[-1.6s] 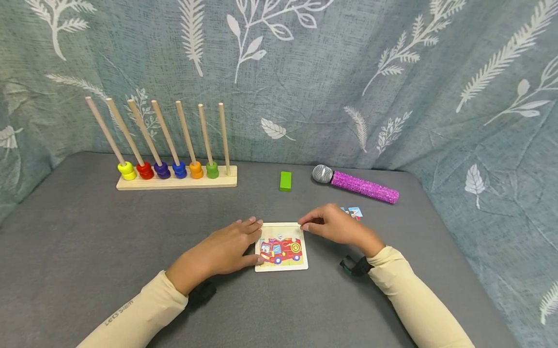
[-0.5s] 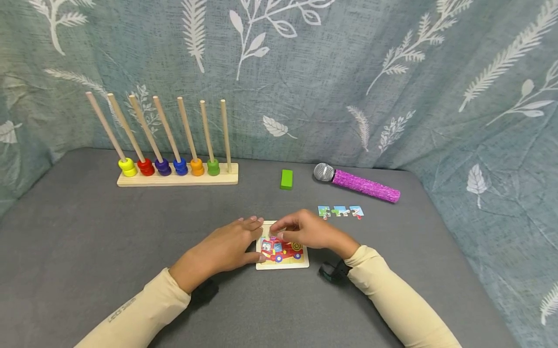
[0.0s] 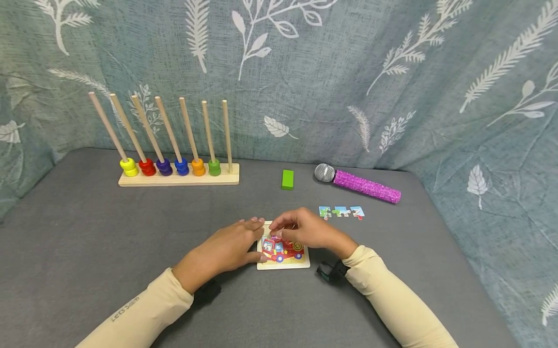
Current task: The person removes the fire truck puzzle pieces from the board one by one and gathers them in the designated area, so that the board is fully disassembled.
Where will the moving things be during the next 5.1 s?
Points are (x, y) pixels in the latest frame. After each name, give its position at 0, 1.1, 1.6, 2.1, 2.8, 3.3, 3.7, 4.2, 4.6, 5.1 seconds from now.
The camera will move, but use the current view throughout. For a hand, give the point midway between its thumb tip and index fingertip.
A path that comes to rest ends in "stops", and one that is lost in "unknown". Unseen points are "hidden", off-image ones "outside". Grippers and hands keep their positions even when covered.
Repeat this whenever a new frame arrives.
puzzle piece with truck windshield: (269, 244) (273, 241) (287, 233) (303, 228) (325, 221) (330, 227) (328, 228) (328, 229) (328, 229) hidden
right hand: (264, 231) (265, 232) (278, 225) (292, 219) (313, 216) (318, 221) (317, 222) (319, 219) (310, 220) (298, 228)

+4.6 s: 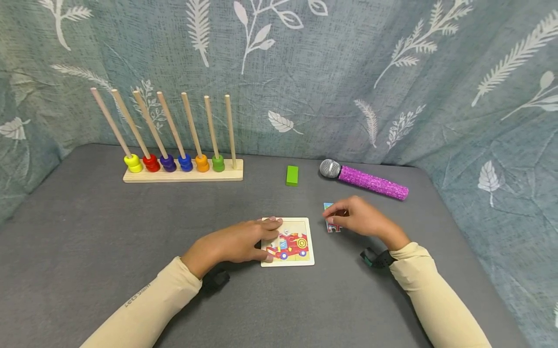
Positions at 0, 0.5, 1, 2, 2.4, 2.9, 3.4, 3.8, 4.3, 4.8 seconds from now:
right hand: (314, 218) (302, 226) (290, 232) (281, 227) (280, 229) (277, 234) (275, 231) (278, 228) (280, 227) (277, 232)

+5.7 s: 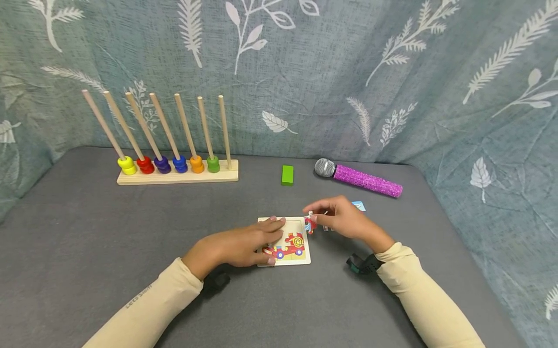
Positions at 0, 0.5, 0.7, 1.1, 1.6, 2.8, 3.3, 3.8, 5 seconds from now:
puzzle piece with red body and blue window: (311, 223) (325, 220) (328, 217) (340, 217) (346, 220) stops
right hand: (297, 213) (311, 211) (315, 210) (328, 206) (333, 211) (332, 212) (319, 214) (307, 223) (284, 231)

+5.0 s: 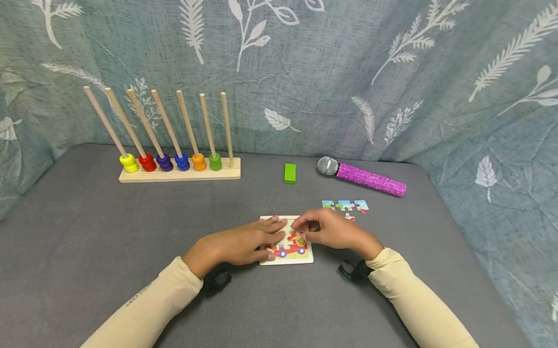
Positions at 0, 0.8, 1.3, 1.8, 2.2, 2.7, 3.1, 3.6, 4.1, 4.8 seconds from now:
puzzle piece with yellow hose reel: (299, 239) (299, 239) (300, 238) (301, 238) (316, 233) (328, 229) (344, 226) (358, 220) (366, 221) (366, 222)
right hand: (286, 231) (284, 234) (286, 231) (291, 230) (302, 225) (316, 221) (330, 217) (345, 211) (352, 211) (351, 213)

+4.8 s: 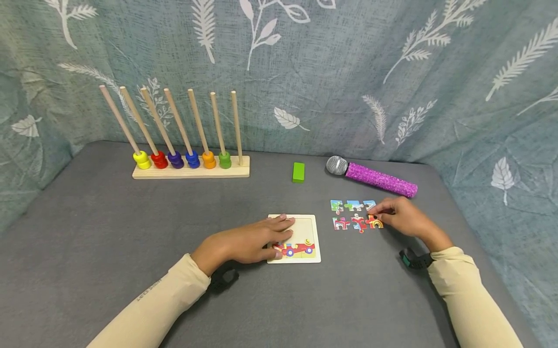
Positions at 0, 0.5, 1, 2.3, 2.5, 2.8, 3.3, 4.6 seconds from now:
right hand: (360, 214) (360, 210) (345, 213) (300, 238) (292, 242) (284, 238) (276, 237) (272, 234)

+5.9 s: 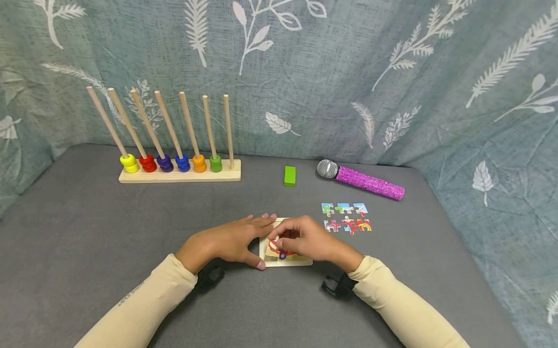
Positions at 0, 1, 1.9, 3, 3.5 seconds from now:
puzzle piece with truck front bumper: (274, 247) (302, 237) (326, 240) (336, 242) (336, 243)
right hand: (263, 239) (290, 226) (311, 229) (321, 232) (323, 232)

